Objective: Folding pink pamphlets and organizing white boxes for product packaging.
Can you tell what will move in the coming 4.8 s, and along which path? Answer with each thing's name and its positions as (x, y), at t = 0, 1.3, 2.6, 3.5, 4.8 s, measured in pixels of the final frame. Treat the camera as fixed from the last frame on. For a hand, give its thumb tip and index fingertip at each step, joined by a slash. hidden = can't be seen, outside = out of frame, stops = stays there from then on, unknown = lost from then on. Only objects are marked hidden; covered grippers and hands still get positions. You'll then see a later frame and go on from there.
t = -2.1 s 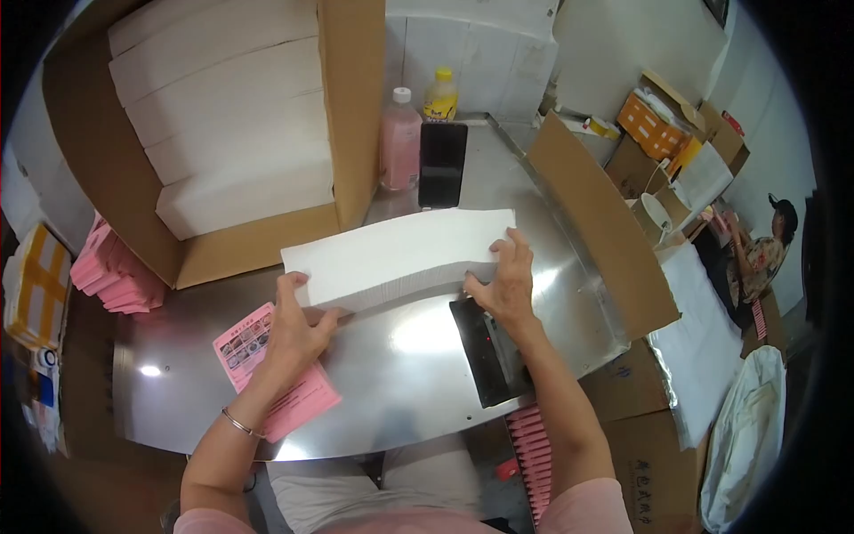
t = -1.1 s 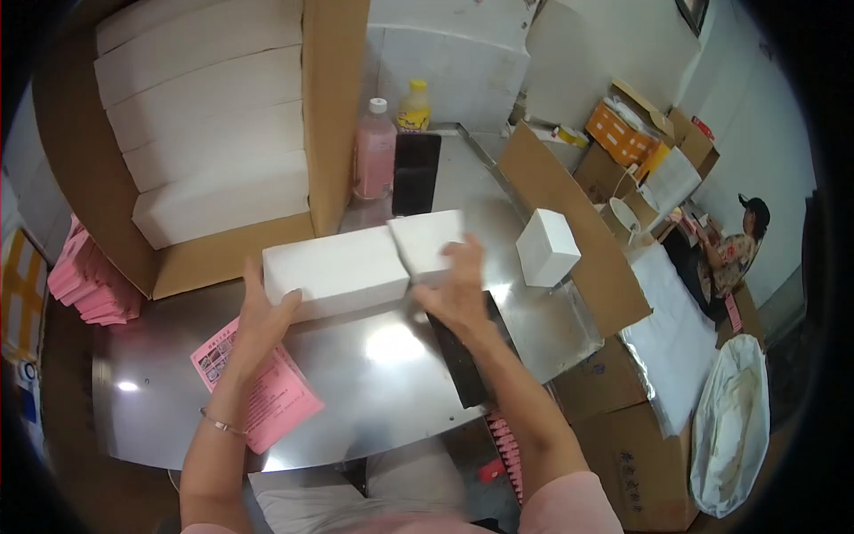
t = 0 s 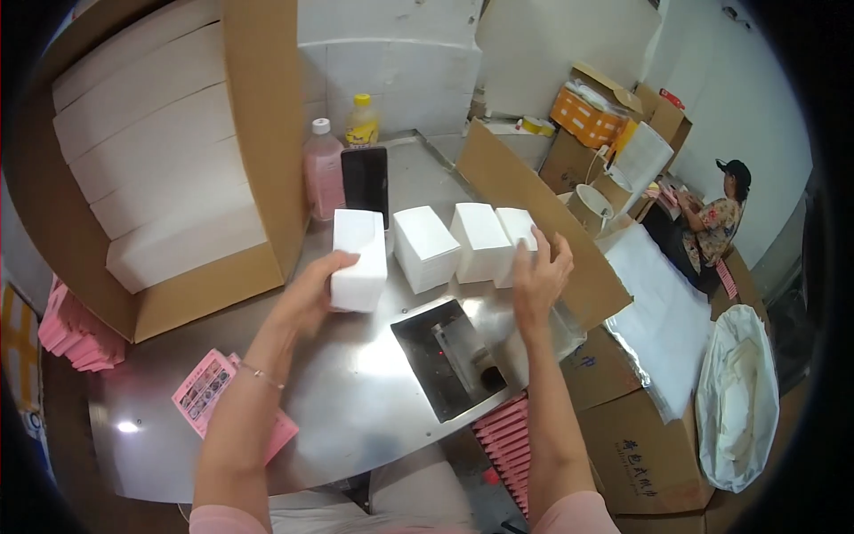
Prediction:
white tissue stack: (516, 243) (526, 315) stops
white tissue stack: (359, 259) (477, 220) stops
pink pamphlet: (218, 400) (238, 405) (393, 414) (442, 363) hidden
pink pamphlet: hidden hidden (242, 405) (242, 405) (396, 396)
left hand: (362, 263)/(368, 266) (271, 425)/(249, 387) (401, 420)/(384, 390) (367, 447)/(373, 411) (398, 441)/(384, 395)
right hand: (519, 251)/(536, 233) (530, 298)/(535, 297) (529, 310)/(538, 299) (442, 362)/(444, 356) (414, 419)/(394, 399)

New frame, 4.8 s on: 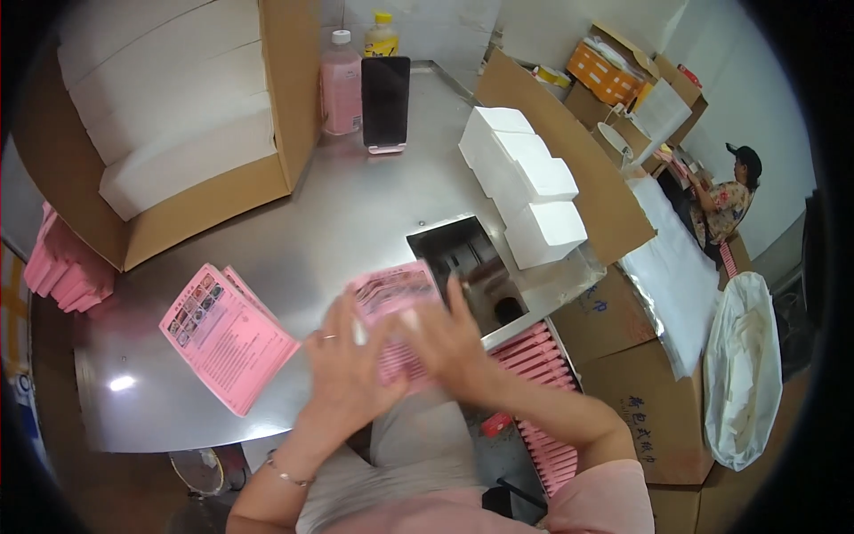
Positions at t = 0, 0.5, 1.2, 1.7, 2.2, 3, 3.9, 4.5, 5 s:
pink pamphlet: (396, 318) (394, 320) (390, 273) (475, 285) hidden hidden hidden hidden hidden
pink pamphlet: (227, 339) (227, 339) (227, 339) (226, 331) (405, 313) (397, 312) (453, 287) hidden hidden
pink pamphlet: hidden hidden hidden hidden (223, 343) (223, 343) (224, 336) (417, 335) (411, 329)
left hand: (398, 373)/(383, 318) (406, 353)/(382, 314) (404, 366)/(403, 299) (220, 370)/(210, 353) (390, 381)/(386, 331) (396, 359)/(376, 324) (243, 371)/(235, 353) (407, 370)/(407, 339) (385, 371)/(380, 327)
right hand: (415, 348)/(394, 323) (531, 233)/(539, 220) (392, 301)/(395, 285) (529, 240)/(536, 225) (434, 360)/(417, 338) (538, 237)/(539, 224) (493, 268)/(492, 256) (514, 264)/(508, 238) (526, 240)/(530, 226)

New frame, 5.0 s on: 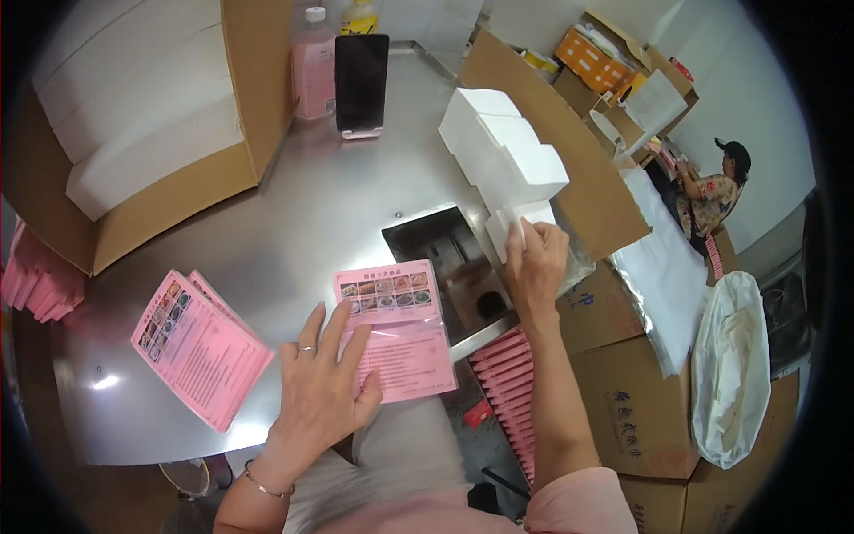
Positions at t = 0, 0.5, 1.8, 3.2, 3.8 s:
pink pamphlet: (395, 330) (387, 318) (380, 292) hidden hidden
pink pamphlet: (200, 350) (200, 350) (200, 350) (388, 326) (381, 306)
folded white tissue: hidden hidden hidden (446, 251) (377, 305)
left hand: (368, 375)/(362, 328) (365, 377)/(355, 320) (385, 370)/(379, 306) (388, 374)/(386, 339) (394, 347)/(376, 299)
right hand: (520, 234)/(524, 219) (423, 362)/(405, 342) (375, 335)/(371, 311) (459, 284)/(457, 250) (517, 242)/(526, 224)

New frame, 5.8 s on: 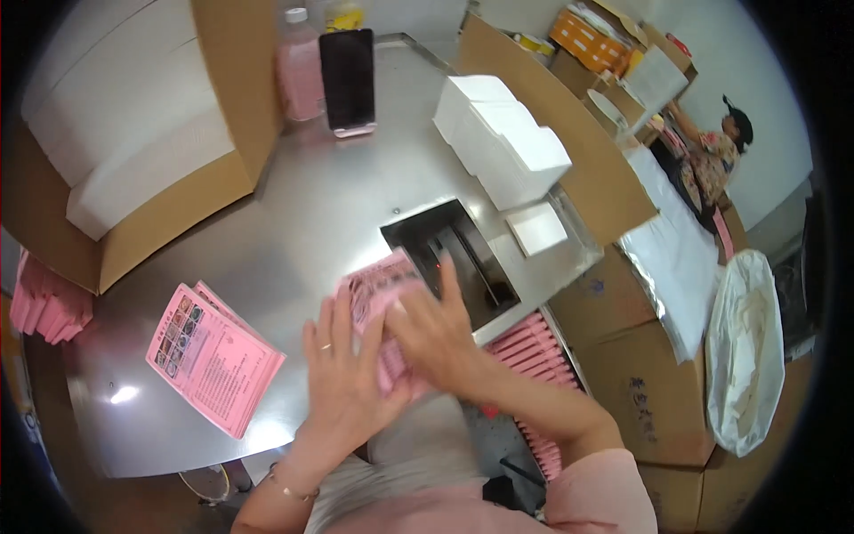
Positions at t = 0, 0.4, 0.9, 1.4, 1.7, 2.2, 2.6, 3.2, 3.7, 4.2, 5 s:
white tissue stack: (528, 166) (528, 166) (528, 166) (528, 166) (528, 166) (528, 166) (528, 166) (519, 166) (535, 202) stops
pink pamphlet: (387, 314) (372, 321) (381, 330) (385, 329) (400, 330) (423, 266) (410, 272) (469, 271) (469, 271) hidden hidden
pink pamphlet: (213, 359) (213, 359) (213, 359) (213, 359) (213, 359) (213, 359) (213, 359) (223, 339) (247, 314) (389, 317) (397, 310)
folded white tissue: hidden hidden hidden hidden hidden hidden hidden hidden (526, 183) (386, 371) hidden
left hand: (403, 380)/(384, 320) (383, 363)/(363, 319) (395, 357)/(368, 332) (400, 355)/(373, 330) (397, 373)/(388, 330) (373, 378)/(375, 329) (405, 383)/(414, 349) (224, 370)/(199, 336) (263, 373)/(268, 357) (384, 384)/(372, 325) (407, 363)/(377, 322)
right hand: (387, 341)/(384, 318) (502, 262)/(527, 233) (556, 156)/(561, 144) (519, 160)/(522, 151) (510, 203)/(507, 173) (421, 278)/(424, 268) (420, 268)/(424, 267) (509, 190)/(527, 155) (532, 198)/(535, 195) (407, 377)/(390, 356) (537, 209)/(537, 200)

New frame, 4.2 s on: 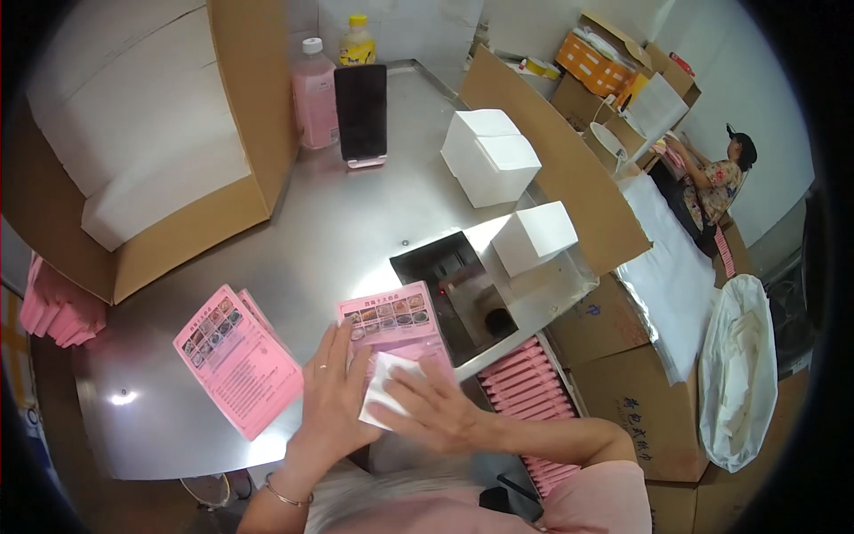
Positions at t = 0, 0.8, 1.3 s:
pink pamphlet: (394, 340) (402, 335) (390, 300)
left hand: (388, 402)/(379, 348) (410, 383)/(383, 345) (401, 390)/(397, 325)
right hand: (409, 396)/(394, 377) (535, 242)/(535, 233) (391, 339)/(391, 315)

